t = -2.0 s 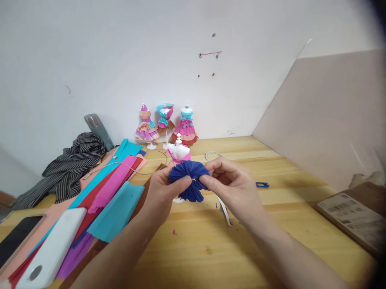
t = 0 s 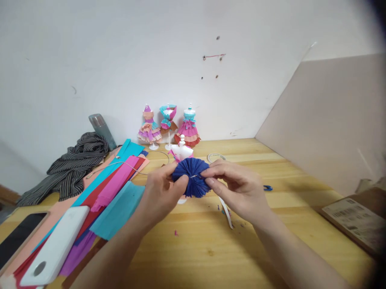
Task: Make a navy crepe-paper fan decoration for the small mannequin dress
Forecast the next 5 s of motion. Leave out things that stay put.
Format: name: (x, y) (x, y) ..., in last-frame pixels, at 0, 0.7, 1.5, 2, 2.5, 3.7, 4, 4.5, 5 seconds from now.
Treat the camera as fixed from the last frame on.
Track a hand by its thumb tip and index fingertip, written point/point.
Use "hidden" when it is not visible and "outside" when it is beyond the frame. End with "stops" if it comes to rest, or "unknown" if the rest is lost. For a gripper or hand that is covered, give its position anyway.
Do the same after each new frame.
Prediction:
navy pleated crepe-paper fan: (192, 177) (191, 185) (195, 184) (198, 175) (199, 174) (195, 176) (191, 179) (194, 178) (193, 196)
blue thread snips: (267, 188) (267, 188) (267, 188) (267, 188) (267, 188) (267, 188) (267, 188) (267, 188) (258, 185)
right hand: (207, 177)/(200, 181) (201, 180)/(195, 171) (198, 184)/(195, 180) (201, 174)/(207, 178) (196, 176)/(199, 173) (197, 181)/(196, 179) (199, 189)/(197, 187) (196, 189)/(201, 179) (210, 177)/(208, 172)

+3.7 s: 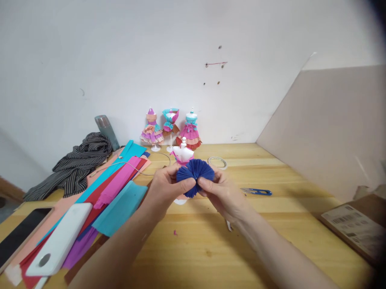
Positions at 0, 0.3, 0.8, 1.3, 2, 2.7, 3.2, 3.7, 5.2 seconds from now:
navy pleated crepe-paper fan: (195, 176) (191, 179) (194, 177) (192, 195) (177, 213) (185, 229) (191, 242) (187, 238) (188, 243)
blue thread snips: (257, 192) (257, 192) (257, 192) (255, 189) (254, 186) (205, 218) (209, 224) (204, 225) (205, 232)
left hand: (198, 180)/(195, 176) (194, 183)/(194, 181) (199, 181)/(196, 181) (199, 198)/(195, 194) (183, 216)/(183, 213) (190, 234)/(190, 229) (195, 238)/(195, 240) (195, 236)/(195, 231) (197, 242)/(195, 234)
right hand: (196, 180)/(196, 179) (198, 187)/(196, 186) (195, 187)/(201, 179) (209, 177)/(208, 173) (255, 190)/(258, 192) (194, 229)/(195, 223) (195, 235)/(203, 235) (202, 237)/(206, 240) (201, 244)/(205, 249)

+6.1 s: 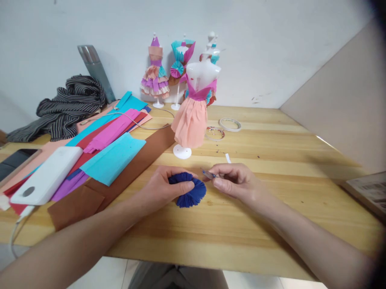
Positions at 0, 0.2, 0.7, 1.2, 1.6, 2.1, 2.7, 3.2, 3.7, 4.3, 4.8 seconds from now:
navy pleated crepe-paper fan: (188, 189) (189, 190) (188, 191) (189, 193) (189, 191) (189, 193) (189, 194) (188, 184) (215, 169) (214, 174) (208, 175)
blue thread snips: (210, 175) (207, 181) (205, 185) (203, 185) (205, 185) (202, 183) (202, 185) (221, 163) (277, 122) (231, 136) (240, 144)
left hand: (199, 186)/(199, 182) (199, 188)/(199, 190) (198, 192)/(199, 195) (198, 192)/(200, 198) (199, 196)/(203, 188) (201, 191)/(200, 193) (200, 194)/(202, 193) (203, 181)/(204, 178) (238, 146)/(233, 159) (232, 156)/(223, 165) (233, 163)/(217, 169)
right hand: (208, 181)/(205, 186) (202, 187)/(204, 193) (198, 191)/(207, 199) (199, 190)/(208, 202) (200, 190)/(209, 202) (202, 187)/(208, 199) (203, 188)/(208, 201) (224, 163)/(233, 179) (257, 124)/(261, 134) (248, 117)/(233, 115) (248, 112)/(247, 129)

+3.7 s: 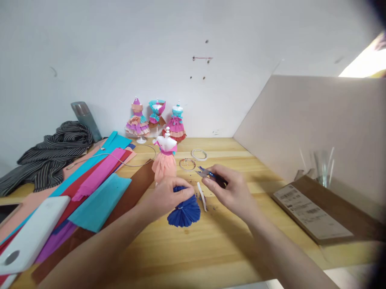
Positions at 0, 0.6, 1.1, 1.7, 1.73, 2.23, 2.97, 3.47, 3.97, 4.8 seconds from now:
navy pleated crepe-paper fan: (183, 208) (184, 211) (180, 214) (158, 207) (157, 208) (160, 208) (166, 185) (175, 168) (169, 169) (171, 183)
blue thread snips: (211, 176) (192, 181) (196, 189) (183, 173) (182, 173) (183, 175) (189, 165) (199, 161) (191, 160) (181, 165)
left hand: (194, 191)/(195, 198) (194, 196)/(189, 204) (194, 202)/(185, 207) (178, 193)/(164, 199) (177, 193)/(163, 199) (180, 195)/(170, 203) (173, 158)/(176, 152) (174, 161)/(179, 157) (177, 169)/(176, 165) unknown
right hand: (201, 178)/(206, 182) (195, 176)/(191, 168) (195, 173)/(200, 177) (181, 195)/(194, 205) (176, 207)/(185, 215) (191, 188)/(183, 182) (175, 174)/(176, 169) (183, 164)/(186, 167) (197, 153)/(181, 162) (179, 168)/(177, 168)

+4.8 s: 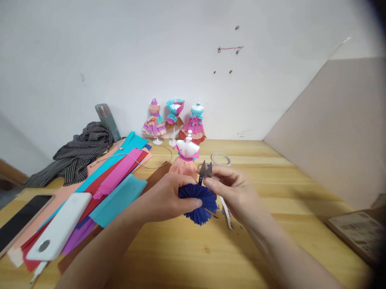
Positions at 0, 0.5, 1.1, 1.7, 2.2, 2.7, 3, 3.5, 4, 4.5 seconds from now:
navy pleated crepe-paper fan: (191, 195) (192, 204) (195, 202) (198, 199) (193, 184) stops
blue thread snips: (204, 175) (200, 186) (203, 175) (212, 169) (223, 166) (219, 168) (211, 173) (215, 179) (214, 179) (209, 175)
right hand: (202, 179)/(199, 177) (214, 171)/(221, 185) (219, 172)/(230, 182) (209, 175)/(202, 180) (221, 169)/(209, 172) (223, 172)/(208, 178) (215, 173)/(211, 188) (213, 172)/(217, 193) (213, 173)/(215, 193) (210, 176)/(212, 190)

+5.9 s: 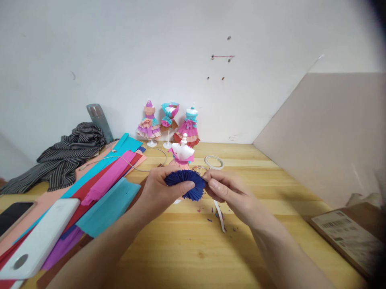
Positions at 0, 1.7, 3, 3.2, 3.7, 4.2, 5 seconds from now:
navy pleated crepe-paper fan: (187, 184) (193, 187) (196, 196) (197, 193) (190, 190) (187, 184) (186, 183)
blue thread snips: (204, 180) (218, 170) (211, 175) (213, 171) (202, 172) (200, 175) (199, 177)
left hand: (197, 184)/(194, 180) (201, 187)/(201, 183) (208, 196)/(202, 198) (206, 190)/(203, 191) (199, 183)/(196, 190) (193, 179)/(194, 181) (192, 178)/(194, 178)
right hand: (208, 180)/(211, 195) (204, 176)/(207, 183) (199, 182)/(207, 189) (201, 177)/(208, 185) (205, 172)/(204, 188) (203, 178)/(205, 191) (200, 179)/(202, 190)

